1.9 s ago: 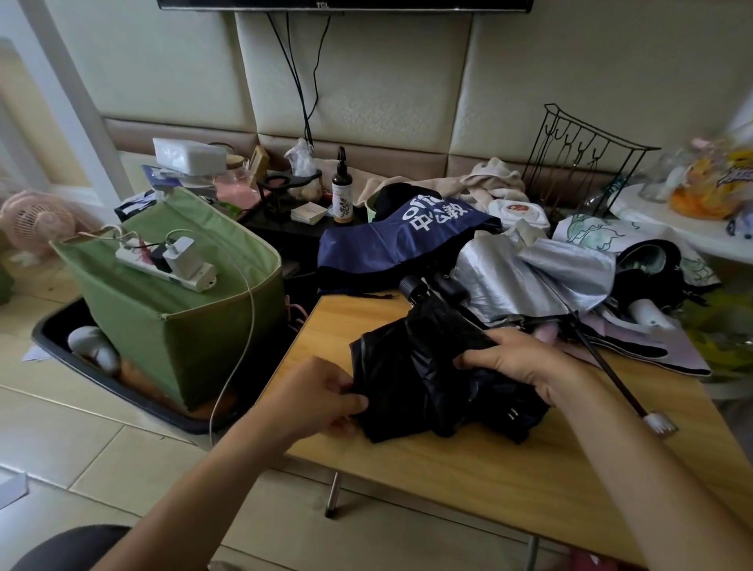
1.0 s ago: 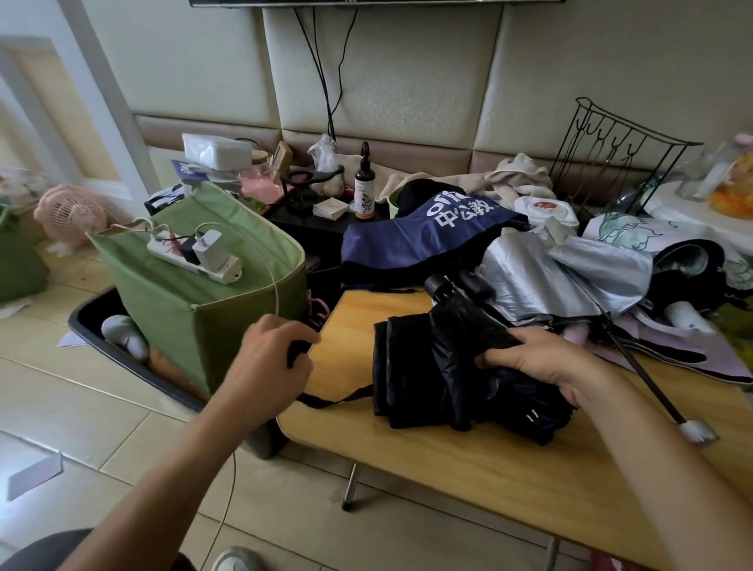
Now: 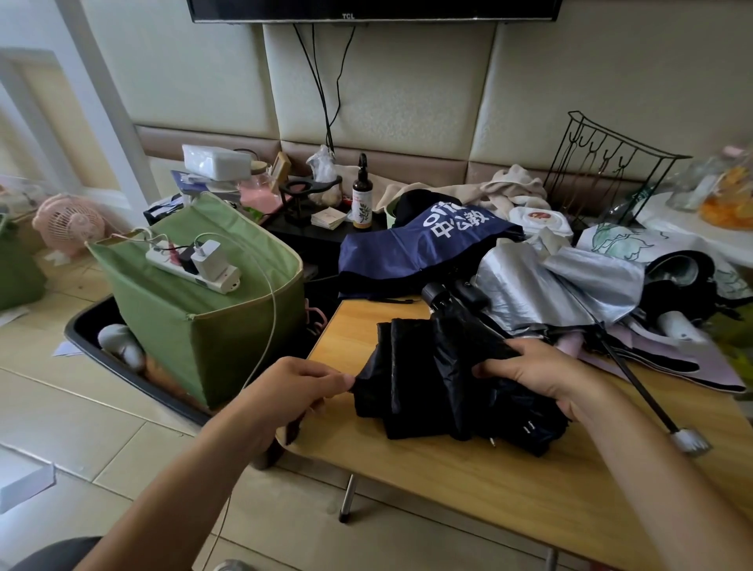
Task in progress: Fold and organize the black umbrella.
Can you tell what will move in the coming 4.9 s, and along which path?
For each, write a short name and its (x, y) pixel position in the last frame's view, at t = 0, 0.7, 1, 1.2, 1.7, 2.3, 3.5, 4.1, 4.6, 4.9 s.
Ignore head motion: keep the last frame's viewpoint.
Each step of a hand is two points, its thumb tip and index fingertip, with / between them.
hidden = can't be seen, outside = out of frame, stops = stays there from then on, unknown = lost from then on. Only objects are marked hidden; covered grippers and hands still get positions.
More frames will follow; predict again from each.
black folding umbrella: (461, 377) (462, 377) (462, 379) (462, 379) (462, 379) (437, 380) (461, 416) (444, 403) (446, 398) (435, 387)
left hand: (355, 374)/(354, 386) (387, 370)/(387, 380) (364, 377)/(374, 379) (355, 391)/(362, 398) (358, 393)/(350, 402) (350, 405)/(351, 416) (438, 355)/(441, 348) (405, 357)/(432, 346) (413, 357)/(428, 345) (403, 361)/(415, 343)
right hand: (470, 371)/(474, 361) (472, 366)/(474, 361) (472, 365)/(474, 360) (473, 366)/(475, 361) (473, 370)/(475, 364) (470, 377)/(480, 342) (469, 384)/(443, 355) (454, 377)/(436, 340) (464, 380)/(463, 351) (467, 383)/(463, 346)

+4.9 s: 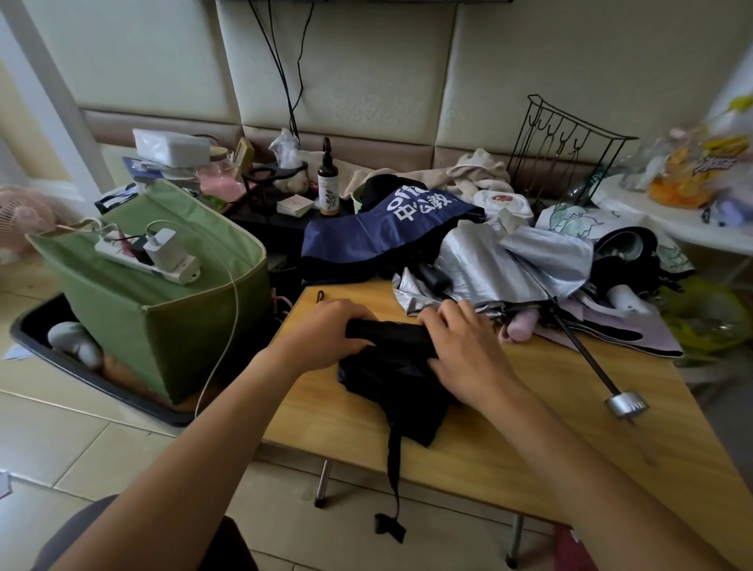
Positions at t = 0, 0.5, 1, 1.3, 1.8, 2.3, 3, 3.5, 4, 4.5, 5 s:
black folding umbrella: (398, 367) (402, 364) (403, 364) (408, 359) (415, 369) (409, 368) (406, 370) (384, 356) (390, 345) (419, 355) (376, 294)
left hand: (366, 343)/(378, 326) (373, 351)/(374, 325) (381, 359)/(351, 337) (395, 350)/(393, 331) (398, 373)/(382, 342) (390, 389)/(380, 354) (398, 366)/(378, 366) (390, 365)/(361, 370) (385, 374)/(375, 341) (363, 343)/(364, 331) (366, 352)/(356, 343)
right hand: (429, 362)/(424, 326) (419, 356)/(426, 326) (423, 364)/(431, 343) (429, 372)/(436, 351) (429, 372)/(430, 336) (433, 382)/(434, 348) (391, 393)/(423, 360) (383, 385)/(407, 341) (420, 357)/(423, 332) (445, 291)/(428, 347) (403, 313)/(392, 337)

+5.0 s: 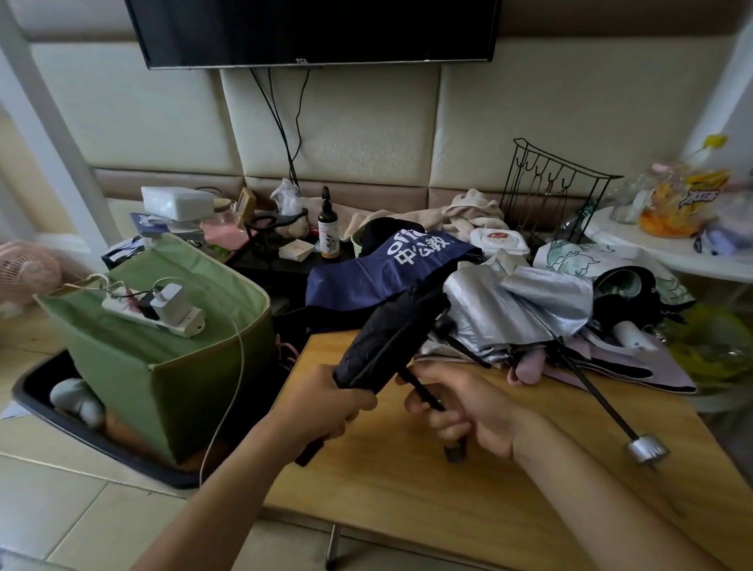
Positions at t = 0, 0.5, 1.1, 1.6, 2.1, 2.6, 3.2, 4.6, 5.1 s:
black folding umbrella: (382, 345) (351, 346) (360, 347) (369, 351) (357, 347) (388, 405) (407, 405) (403, 399) (401, 400)
left hand: (375, 405)/(364, 396) (366, 391)/(356, 393) (376, 396)/(362, 398) (380, 404)/(368, 397) (346, 393)/(334, 384) (369, 413)/(360, 400) (361, 393)/(375, 386) (361, 394)/(380, 371) (353, 383)/(378, 369)
right hand: (411, 364)/(400, 388) (417, 377)/(435, 386) (401, 370)/(402, 365) (410, 377)/(411, 383) (429, 383)/(416, 371) (399, 361)/(390, 361) (416, 359)/(436, 382) (420, 365)/(422, 372) (414, 370)/(420, 379)

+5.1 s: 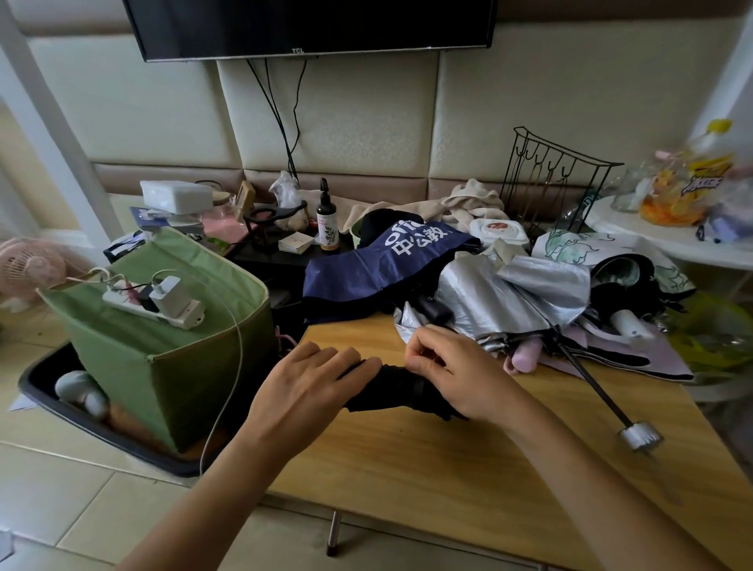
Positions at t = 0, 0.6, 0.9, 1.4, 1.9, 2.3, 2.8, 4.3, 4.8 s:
black folding umbrella: (394, 389) (369, 387) (379, 401) (355, 395) (373, 397) (376, 394) (384, 388) (515, 432) (511, 429)
left hand: (347, 372)/(372, 358) (378, 419)/(375, 361) (361, 385)/(369, 362) (359, 408)/(352, 383) (364, 402)/(364, 382) (367, 402)/(352, 377) (352, 350)/(335, 393) (398, 360)/(389, 383) (388, 347)/(384, 370)
right hand: (408, 359)/(414, 367) (383, 372)/(397, 377) (378, 377)/(390, 361) (364, 399)/(379, 388) (387, 416)/(386, 390) (397, 400)/(404, 380) (399, 395)/(407, 370) (392, 444)/(395, 425) (386, 429)/(392, 411)

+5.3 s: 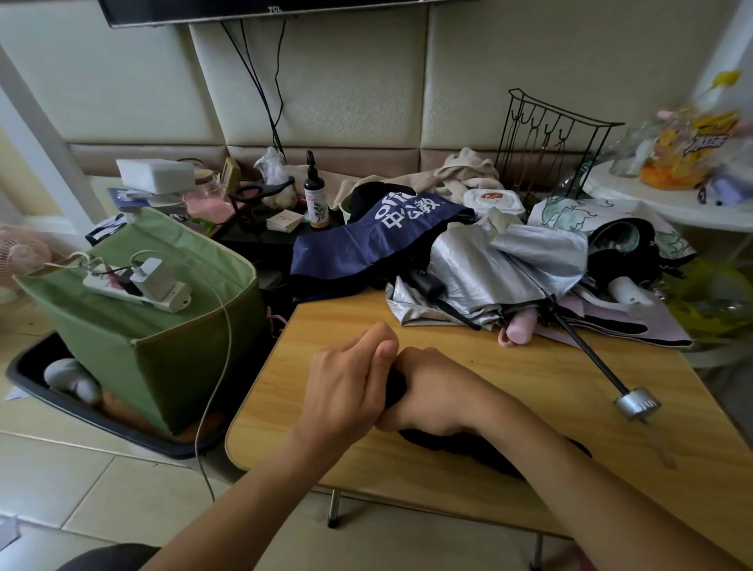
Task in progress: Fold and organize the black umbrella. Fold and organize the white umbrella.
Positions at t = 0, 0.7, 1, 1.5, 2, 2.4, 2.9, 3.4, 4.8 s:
black folding umbrella: (459, 443) (576, 319) (678, 405) (723, 419) stops
white and silver umbrella: (501, 268) (501, 268) (501, 268) (513, 266) (528, 241) (542, 214) (525, 145) (413, 271) (394, 338)
left hand: (382, 332)/(385, 355) (466, 372)/(465, 350) (523, 392)/(531, 372) (515, 366)/(529, 349) (450, 340)/(476, 328) (423, 321)/(441, 302) (411, 269)/(404, 261) (312, 238)/(347, 255) (343, 363)/(331, 376)
right hand: (378, 419)/(385, 407) (528, 323)/(571, 309) (622, 347)/(664, 321) (555, 306)/(562, 301) (583, 278)/(585, 294) (587, 267)/(594, 285) (551, 236)/(563, 251) (536, 259)/(538, 261) (457, 337)/(447, 307)

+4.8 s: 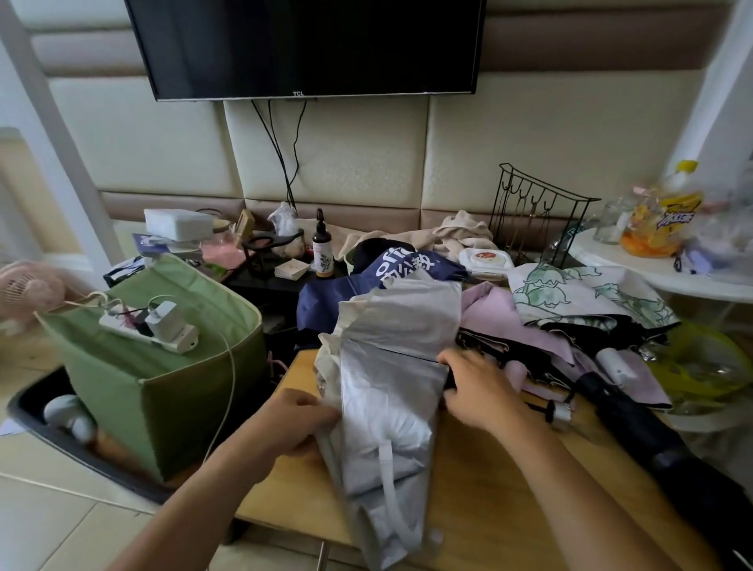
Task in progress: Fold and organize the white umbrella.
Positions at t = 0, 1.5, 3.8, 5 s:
white and silver umbrella: (388, 389) (377, 334) (406, 366) (392, 341)
left hand: (338, 411)/(327, 423) (302, 327)/(325, 348) (334, 367)/(352, 384) (348, 372)/(341, 344)
right hand: (448, 389)/(440, 360) (465, 343)/(457, 322) (485, 303)/(479, 311) (368, 361)/(377, 337)

